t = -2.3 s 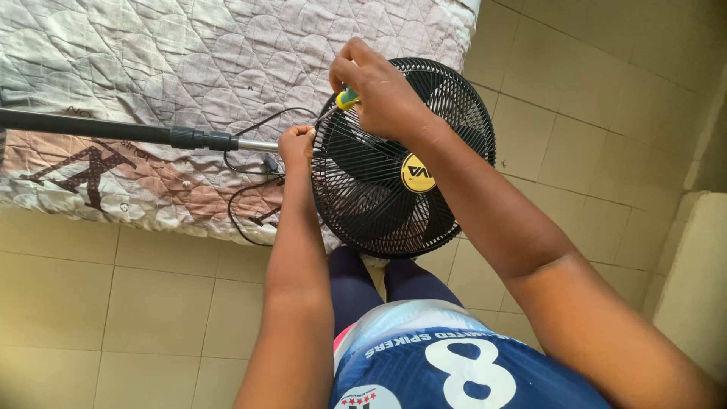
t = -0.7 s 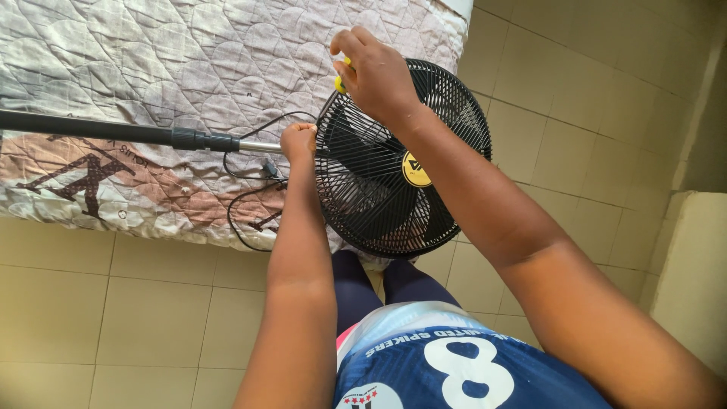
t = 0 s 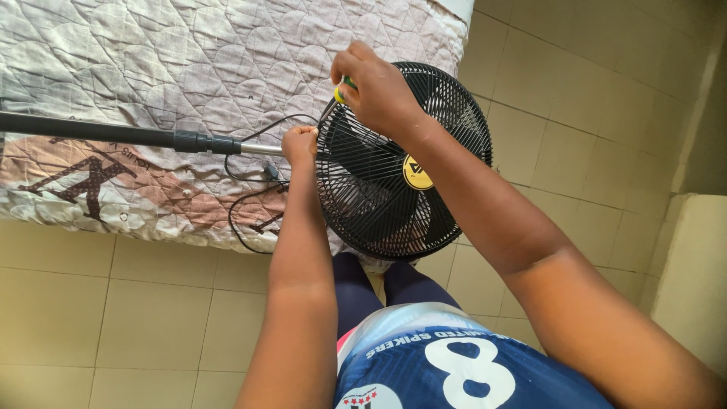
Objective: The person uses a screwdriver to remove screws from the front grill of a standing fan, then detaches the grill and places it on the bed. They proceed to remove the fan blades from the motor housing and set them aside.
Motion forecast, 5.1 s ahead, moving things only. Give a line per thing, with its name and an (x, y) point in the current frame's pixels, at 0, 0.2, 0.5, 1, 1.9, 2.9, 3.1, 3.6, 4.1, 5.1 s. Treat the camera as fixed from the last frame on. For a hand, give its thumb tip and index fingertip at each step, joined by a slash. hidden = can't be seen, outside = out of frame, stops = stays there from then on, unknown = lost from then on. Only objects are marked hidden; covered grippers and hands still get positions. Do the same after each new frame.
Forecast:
green and yellow screwdriver: (340, 94) (341, 91) (339, 96) (342, 106) (352, 113) (344, 96) (342, 103) stops
left hand: (316, 130)/(314, 131) (317, 130)/(314, 131) (315, 129)/(313, 129) (323, 141)/(296, 131) (344, 184)/(307, 150) (336, 175)/(317, 160) (337, 173)/(318, 160) (319, 155)/(311, 152) (315, 147)/(309, 141) (315, 144)/(310, 137)
right hand: (342, 86)/(339, 74) (343, 99)/(344, 80) (341, 102)/(333, 74) (343, 99)/(343, 84) (359, 115)/(344, 95) (341, 101)/(341, 83) (349, 106)/(339, 87) (348, 102)/(341, 87) (348, 110)/(342, 87) (343, 105)/(347, 82)

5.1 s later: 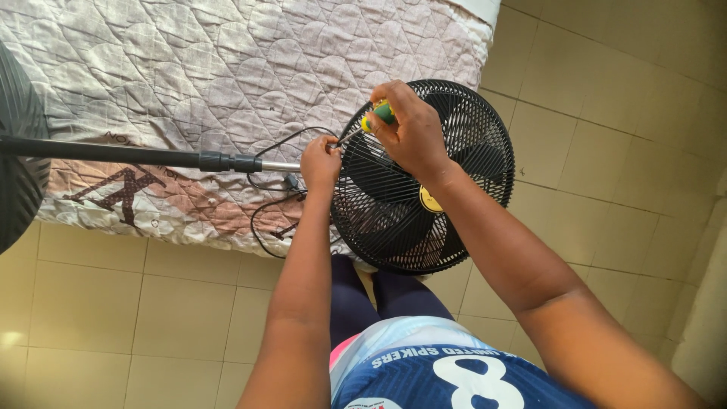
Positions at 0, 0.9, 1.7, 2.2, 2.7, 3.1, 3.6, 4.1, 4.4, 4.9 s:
left hand: (339, 149)/(335, 143) (337, 151)/(336, 141) (328, 133)/(328, 110) (335, 151)/(338, 139) stops
right hand: (370, 121)/(375, 99) (376, 112)/(380, 92) (386, 112)/(392, 95) (373, 125)/(381, 104) (374, 124)/(373, 103) (376, 125)/(375, 104) (379, 117)/(380, 101) (375, 122)/(374, 109) (380, 125)/(378, 116) (383, 120)/(381, 110)

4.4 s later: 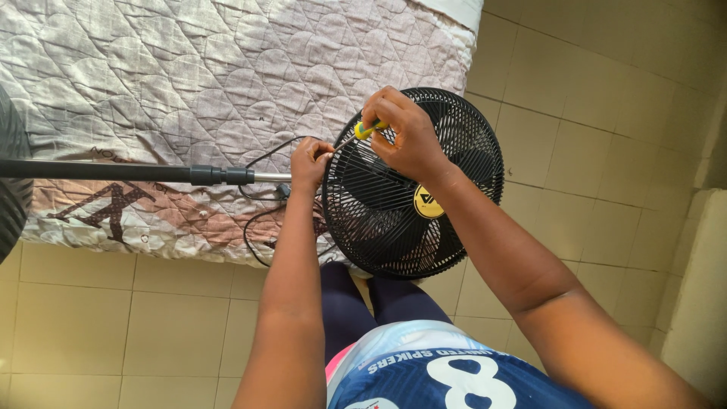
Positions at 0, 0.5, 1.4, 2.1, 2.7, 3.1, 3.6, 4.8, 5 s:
green and yellow screwdriver: (360, 132) (363, 127) (429, 116) (407, 121) (382, 123) (412, 120) (489, 159) (496, 167) (499, 169)
black front fan grill with yellow logo: (419, 191) (419, 191) (419, 191) (419, 191) (419, 191) (419, 191) (407, 182) (414, 181) (415, 187)
left hand: (330, 156)/(330, 150) (332, 155)/(329, 152) (338, 152)/(331, 152) (311, 139)/(309, 142) (271, 116)/(267, 112) (310, 178)/(297, 172) (332, 193)/(285, 177) (334, 189)/(288, 177) (333, 192)/(283, 181)
right hand: (372, 135)/(370, 126) (375, 130)/(373, 121) (458, 134)/(462, 130) (435, 136)/(433, 131) (410, 135)/(399, 127) (436, 144)/(414, 122) (465, 177)/(474, 167) (479, 186)/(483, 176) (482, 187)/(487, 178)

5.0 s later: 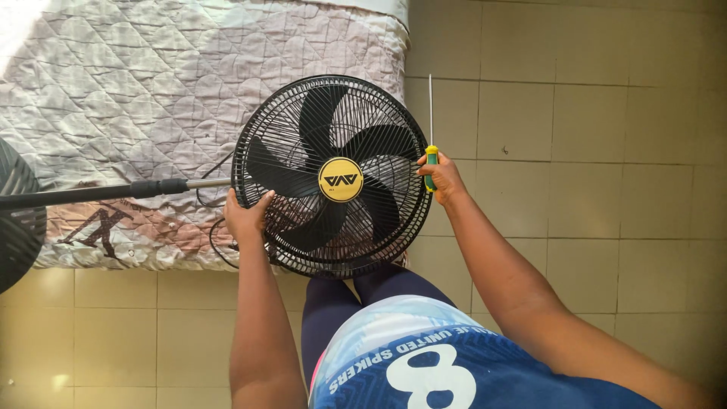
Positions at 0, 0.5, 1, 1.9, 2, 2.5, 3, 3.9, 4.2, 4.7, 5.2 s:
green and yellow screwdriver: (432, 150) (436, 123) (365, 127) (232, 240) (211, 245) (214, 237) (248, 203) (239, 188) (238, 187) (240, 186) (232, 164)
black front fan grill with yellow logo: (336, 177) (286, 203) (202, 315) (79, 335) (103, 321) (155, 293) (24, 302) (21, 283) (20, 283) (36, 277) (36, 277)
left hand: (273, 194)/(230, 190) (186, 216)/(147, 219) outside/(1, 305) (81, 247)/(76, 238) (99, 242)/(95, 229) (159, 236)/(156, 215) (40, 227)/(34, 215) (32, 187)/(20, 148) (36, 182)/(23, 147) (44, 174)/(35, 142) (38, 163)/(24, 126)
right hand: (418, 171)/(422, 161) (415, 147)/(423, 134) (359, 158)/(361, 144) (242, 265)/(232, 230) (222, 268)/(214, 232) (224, 250)/(218, 226) (267, 217)/(252, 189) (261, 204)/(242, 173) (259, 204)/(242, 173) (262, 203)/(244, 173) (253, 168)/(237, 136)

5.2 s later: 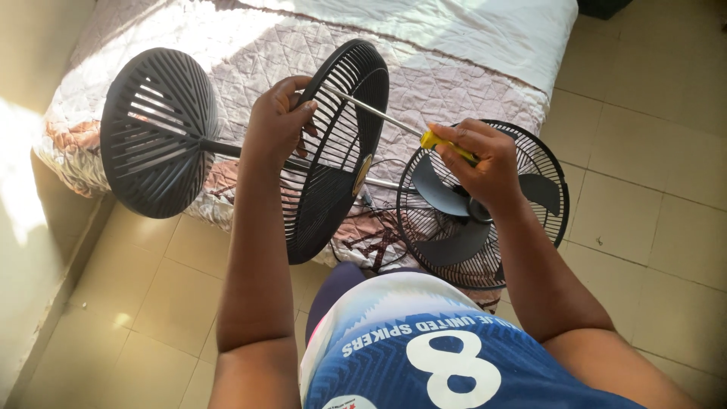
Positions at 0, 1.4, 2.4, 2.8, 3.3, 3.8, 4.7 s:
green and yellow screwdriver: (428, 140) (440, 123) (447, 125) (444, 125) (439, 129) (449, 122) (454, 123)
black front fan grill with yellow logo: (336, 153) (353, 167) stops
left hand: (317, 105)/(316, 83) (325, 106)/(329, 90) (329, 107)/(333, 91) (327, 108)/(331, 91) (328, 110)/(329, 91) stops
right hand: (443, 146)/(440, 122) (477, 139)/(482, 109) (482, 126)/(485, 110) (471, 135)/(481, 116) (467, 143)/(473, 128) (501, 111)/(492, 103) (510, 117)/(511, 107)

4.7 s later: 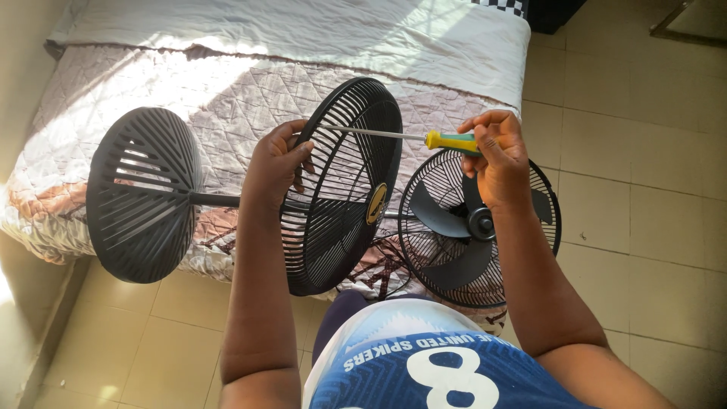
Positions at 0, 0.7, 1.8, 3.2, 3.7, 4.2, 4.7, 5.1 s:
green and yellow screwdriver: (432, 140) (427, 150) (423, 160) (376, 134) (380, 149) (390, 158) (376, 161) (387, 160)
black front fan grill with yellow logo: (345, 189) (343, 188) (345, 190) (353, 210) (352, 222) (308, 249) (294, 261) (311, 259)
left hand: (313, 145)/(312, 126) (310, 145)/(309, 127) (312, 142)/(311, 126) (353, 162)/(347, 149) (346, 169)/(344, 158) (302, 229)/(305, 212) (292, 253)/(296, 232) (292, 254)/(296, 236)
right hand: (482, 130)/(481, 120) (460, 148)/(470, 139) (441, 168)/(442, 151) (358, 147)/(366, 141) (369, 156)/(375, 155) (381, 166)/(385, 169) (367, 168)/(372, 168) (378, 170)/(375, 163)

